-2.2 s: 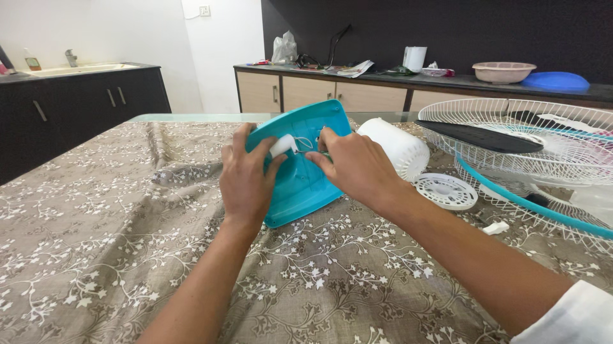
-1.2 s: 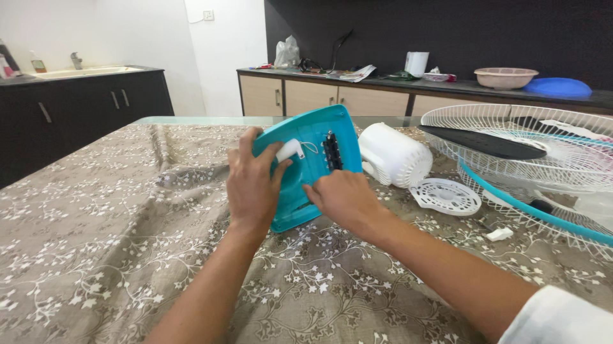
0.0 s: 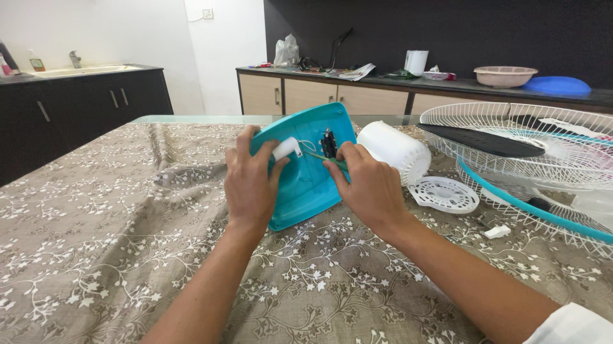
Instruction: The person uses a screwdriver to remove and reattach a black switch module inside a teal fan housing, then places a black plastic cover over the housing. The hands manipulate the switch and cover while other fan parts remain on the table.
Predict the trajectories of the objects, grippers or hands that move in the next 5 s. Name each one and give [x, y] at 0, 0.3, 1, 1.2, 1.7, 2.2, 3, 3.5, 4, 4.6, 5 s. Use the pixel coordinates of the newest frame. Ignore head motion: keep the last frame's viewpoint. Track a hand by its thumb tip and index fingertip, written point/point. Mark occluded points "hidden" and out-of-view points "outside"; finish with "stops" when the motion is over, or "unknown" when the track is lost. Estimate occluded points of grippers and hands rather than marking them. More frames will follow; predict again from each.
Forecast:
right hand: [326, 165]/[343, 160] [324, 167]/[342, 162] [321, 167]/[340, 164] [322, 166]/[341, 163] [323, 162]/[341, 161] [322, 165]/[339, 165] [313, 170]/[326, 162] [322, 168]/[323, 159] [322, 166]/[331, 155] [323, 168]/[328, 155] [320, 165]/[325, 158]

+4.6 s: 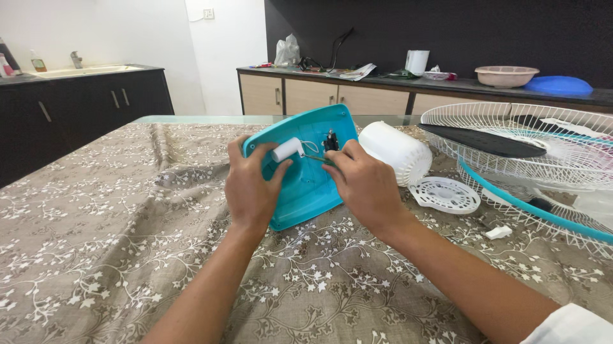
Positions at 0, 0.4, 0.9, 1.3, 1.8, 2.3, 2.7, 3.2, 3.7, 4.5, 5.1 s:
teal fan base housing: [305, 167] [303, 167] [302, 167] [300, 167] [304, 167] [300, 167] [301, 166] [300, 166] [299, 166] [298, 170] [270, 211]
green-handled screwdriver: [325, 161] [323, 157] [325, 156] [332, 160] [376, 163] [366, 185] [418, 150] [476, 154] [494, 150] [409, 171] [389, 192]
black vented plastic cover: [483, 140] [483, 140] [483, 140] [483, 140] [483, 140] [483, 140] [483, 140] [486, 143] [482, 142] [381, 93] [331, 125]
left hand: [290, 161]/[272, 147] [288, 161]/[273, 146] [286, 161]/[271, 145] [284, 161]/[267, 148] [253, 147]/[250, 127] [241, 143]/[241, 148] [241, 146]/[243, 150] [240, 147]/[247, 154] [237, 145]/[241, 152] [238, 144]/[243, 149] [243, 135]/[224, 132]
right hand: [324, 169]/[328, 156] [320, 166]/[325, 158] [316, 159]/[326, 158] [319, 160]/[327, 159] [372, 171]/[378, 166] [360, 195]/[371, 197] [399, 147]/[408, 156] [467, 132]/[444, 157] [479, 139]/[463, 151] [409, 137]/[396, 153] [374, 168]/[367, 186]

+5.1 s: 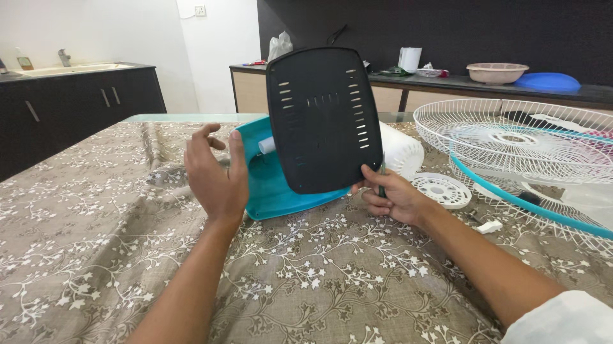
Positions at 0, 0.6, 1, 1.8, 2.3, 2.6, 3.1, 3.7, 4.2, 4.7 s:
teal fan base housing: [271, 177] [271, 177] [271, 177] [271, 177] [271, 177] [271, 177] [271, 177] [286, 119] [285, 119] [266, 120]
green-handled screwdriver: [382, 188] [370, 181] [371, 179] [418, 168] [410, 161] [406, 170] [412, 161] [397, 166] [383, 170] [386, 170]
black vented plastic cover: [324, 120] [290, 159] [291, 161] [339, 151] [317, 162] [320, 165] [318, 158] [308, 172] [305, 172] [298, 171]
left hand: [236, 131]/[216, 128] [209, 137]/[231, 147] [209, 133]/[227, 162] [259, 142]/[267, 131] [238, 148]/[245, 114] [245, 149]/[247, 111] [264, 142]/[240, 112] [252, 139]/[243, 156] [250, 152]/[244, 148] [239, 145]/[235, 143]
right hand: [367, 164]/[361, 183] [350, 183]/[352, 211] [354, 176]/[359, 196] [425, 126]/[394, 136] [380, 155]/[367, 148] [385, 153]/[377, 149] [379, 156]/[372, 148] [362, 169]/[366, 164] [360, 168]/[364, 165] [360, 170]/[363, 170]

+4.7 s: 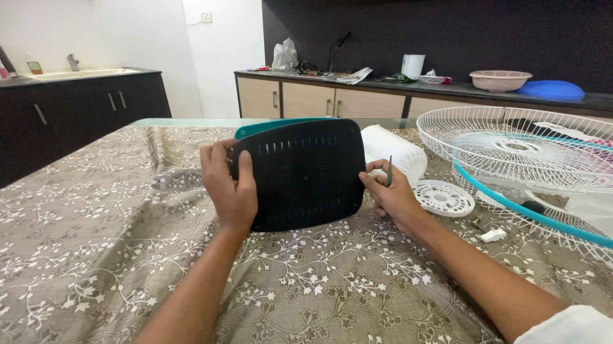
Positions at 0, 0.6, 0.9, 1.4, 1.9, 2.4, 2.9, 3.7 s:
teal fan base housing: [270, 126] [233, 141] [285, 120] [285, 121] [287, 224] [227, 157] [248, 138] [296, 216]
green-handled screwdriver: [389, 175] [390, 176] [377, 180] [370, 181] [369, 180] [366, 180] [386, 176] [393, 176]
black vented plastic cover: [302, 176] [298, 172] [293, 173] [292, 175] [293, 168] [293, 168] [310, 161] [306, 159]
left hand: [244, 150]/[240, 148] [248, 140]/[235, 130] [241, 142]/[230, 132] [235, 143]/[224, 141] [234, 154]/[227, 133] [236, 145]/[222, 144] [267, 152]/[244, 130] [262, 152]/[228, 121]
right hand: [362, 175]/[366, 175] [356, 179]/[361, 174] [348, 186]/[353, 162] [347, 184]/[355, 176] [350, 177]/[356, 169] [349, 177]/[357, 174] [363, 171]/[369, 170] [362, 172]/[365, 171]

